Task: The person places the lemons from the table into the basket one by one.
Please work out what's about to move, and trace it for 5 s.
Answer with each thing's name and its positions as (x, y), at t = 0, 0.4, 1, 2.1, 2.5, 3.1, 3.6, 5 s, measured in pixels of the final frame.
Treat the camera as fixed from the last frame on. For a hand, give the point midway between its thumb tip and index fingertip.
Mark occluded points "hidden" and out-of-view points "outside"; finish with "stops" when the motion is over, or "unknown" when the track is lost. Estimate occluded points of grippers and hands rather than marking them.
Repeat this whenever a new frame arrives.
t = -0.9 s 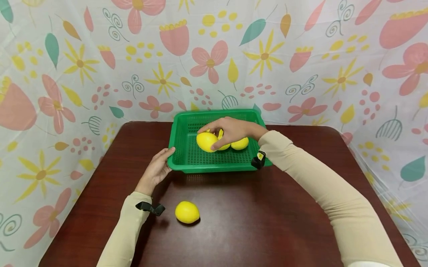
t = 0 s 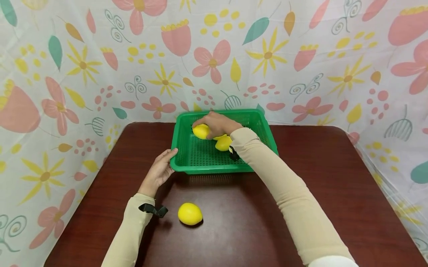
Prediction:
right hand: (206, 133) (206, 136) (205, 136) (203, 153) (202, 180) (198, 205) (192, 213) (190, 217)

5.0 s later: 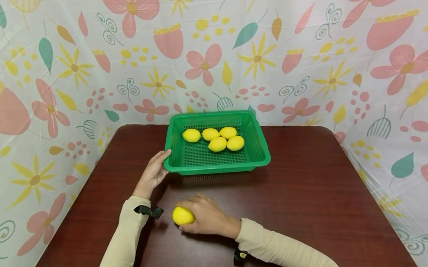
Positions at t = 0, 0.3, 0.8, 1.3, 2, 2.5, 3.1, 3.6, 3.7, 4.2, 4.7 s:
yellow lemon: (183, 216) (184, 215) (186, 211) (189, 201) (194, 176) (198, 152) (201, 139) (199, 140) (199, 141) (197, 142) (198, 147)
right hand: (185, 217) (185, 216) (186, 213) (189, 204) (196, 178) (200, 155) (205, 141) (203, 142) (203, 142) stops

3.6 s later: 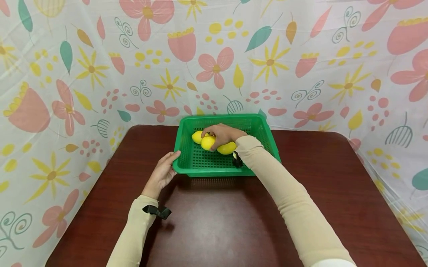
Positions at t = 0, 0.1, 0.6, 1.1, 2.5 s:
right hand: (213, 144) (212, 144) (210, 146) (211, 147) (280, 150)

